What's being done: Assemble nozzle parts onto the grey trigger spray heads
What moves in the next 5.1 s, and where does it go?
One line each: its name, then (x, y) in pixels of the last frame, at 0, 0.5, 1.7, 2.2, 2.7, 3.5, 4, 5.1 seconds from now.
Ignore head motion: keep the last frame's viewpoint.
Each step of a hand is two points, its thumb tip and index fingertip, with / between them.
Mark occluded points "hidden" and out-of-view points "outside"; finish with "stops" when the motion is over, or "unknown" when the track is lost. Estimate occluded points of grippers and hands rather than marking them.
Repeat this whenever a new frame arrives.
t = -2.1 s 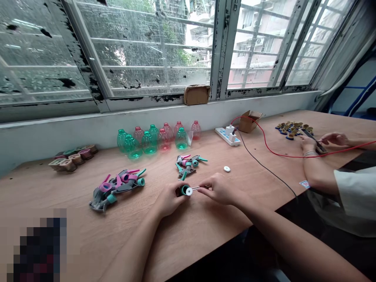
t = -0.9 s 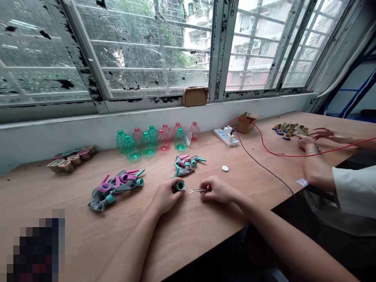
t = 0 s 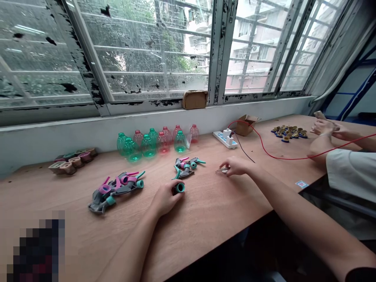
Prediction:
grey spray head with teal trigger: (179, 188) (178, 188) (179, 189) (178, 188) (141, 176) (143, 181) stops
grey spray head with teal trigger: (185, 174) (185, 174) (185, 174) (185, 174) (186, 174) (176, 183) (171, 184) (170, 187)
metal tweezers: (222, 171) (220, 171) (224, 164) (222, 168) (209, 171) (185, 179) (182, 178) (181, 186)
left hand: (182, 193)/(185, 186) (183, 193)/(185, 186) (182, 193)/(186, 187) (182, 193)/(185, 186) (151, 184)/(153, 174) (181, 191)/(183, 180) (175, 187)/(178, 180) (174, 190)/(178, 183)
right hand: (228, 175)/(220, 169) (226, 174)/(221, 172) (224, 170)/(224, 170) (224, 172)/(225, 173) (190, 178)/(187, 170) (182, 181)/(185, 181) (180, 182)/(179, 183) (183, 186)/(187, 189)

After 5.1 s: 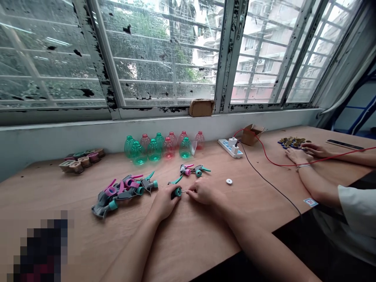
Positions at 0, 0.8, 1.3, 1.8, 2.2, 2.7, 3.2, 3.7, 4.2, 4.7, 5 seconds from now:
right hand: (188, 192)/(192, 195) (186, 188)/(188, 191) (185, 187)/(186, 190) (187, 191)/(184, 192) (185, 192)/(183, 192) (186, 187)/(184, 185) (186, 189)/(188, 191) (187, 191)/(185, 192) (188, 188)/(186, 188) (187, 188)/(187, 188) (189, 191)/(188, 193)

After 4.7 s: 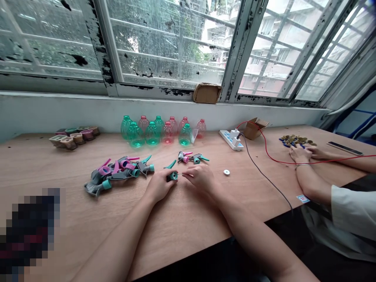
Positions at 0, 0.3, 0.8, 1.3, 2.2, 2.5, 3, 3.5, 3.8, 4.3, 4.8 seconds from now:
metal tweezers: (184, 175) (184, 177) (184, 178) (185, 175) (184, 178) (183, 178) (185, 175) (186, 174) (219, 167) (234, 171) (226, 160)
small white round gasket: hidden hidden hidden hidden (178, 180) (176, 179) (176, 177) (178, 176) (213, 166) (227, 170) (227, 170)
right hand: (183, 175)/(183, 175) (184, 178)/(184, 180) (185, 180)/(182, 180) (186, 177)/(183, 175) (184, 180)/(181, 181) (184, 180)/(181, 179) (186, 177)/(182, 174) (187, 175)/(188, 179) (218, 168)/(219, 173) (235, 173)/(236, 177) (225, 163)/(223, 167)

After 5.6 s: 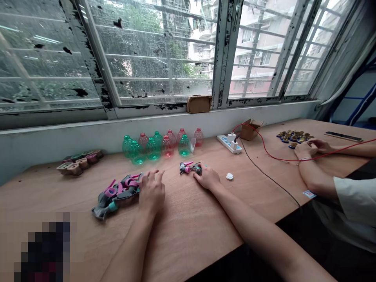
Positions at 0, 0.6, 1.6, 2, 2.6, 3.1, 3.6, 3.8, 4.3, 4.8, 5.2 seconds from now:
grey spray head with teal trigger: (197, 169) (199, 173) (198, 179) (198, 179) (198, 179) (188, 182) (180, 189) (175, 189) stops
metal tweezers: hidden hidden (223, 173) (223, 174) (212, 171) (193, 177) (183, 187) (187, 181) (188, 186) stops
left hand: (160, 183)/(164, 172) (178, 194)/(184, 186) (183, 194)/(186, 195) (183, 195)/(186, 197) (183, 195)/(187, 197) (183, 192)/(184, 184) (183, 196)/(185, 188) (181, 194)/(181, 190) (179, 193)/(180, 190) stops
right hand: (194, 173)/(198, 167) (200, 177)/(199, 172) (231, 179)/(227, 177) (229, 178)/(226, 176) (212, 176)/(213, 174) (188, 188)/(190, 186) (181, 197)/(179, 184) (185, 186)/(183, 181) (188, 186)/(187, 187) (188, 185)/(191, 188) (188, 187)/(194, 191)

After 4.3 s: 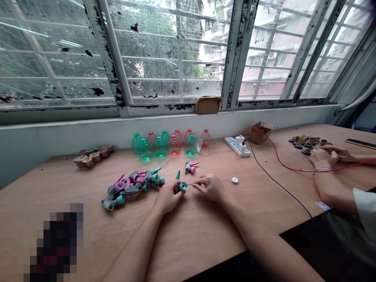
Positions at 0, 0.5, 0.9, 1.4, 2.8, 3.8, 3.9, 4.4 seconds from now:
right hand: (193, 185)/(192, 186) (193, 184)/(195, 187) (193, 186)/(198, 191) (192, 189)/(193, 192) (193, 185)/(198, 190) (193, 185)/(196, 189) (193, 185)/(196, 188) (194, 188)/(199, 191)

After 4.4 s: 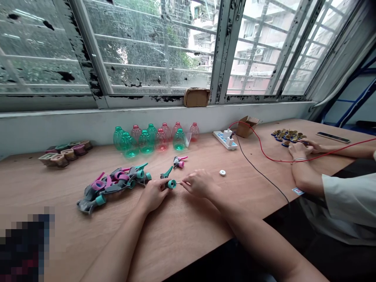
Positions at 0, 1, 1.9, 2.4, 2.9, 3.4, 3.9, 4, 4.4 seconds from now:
metal tweezers: (182, 183) (181, 184) (180, 181) (180, 181) (180, 180) (179, 181) (214, 167) (227, 165) (228, 168)
small white round gasket: hidden (173, 186) (172, 182) (172, 183) (172, 182) (172, 183) (208, 165) (220, 165) (222, 170)
right hand: (181, 183)/(187, 187) (182, 184)/(185, 188) (180, 183)/(181, 185) (179, 182)/(179, 184) (180, 182)/(179, 184) (178, 184)/(177, 186) (213, 167)/(215, 172) (224, 165)/(228, 170) (228, 168)/(233, 171)

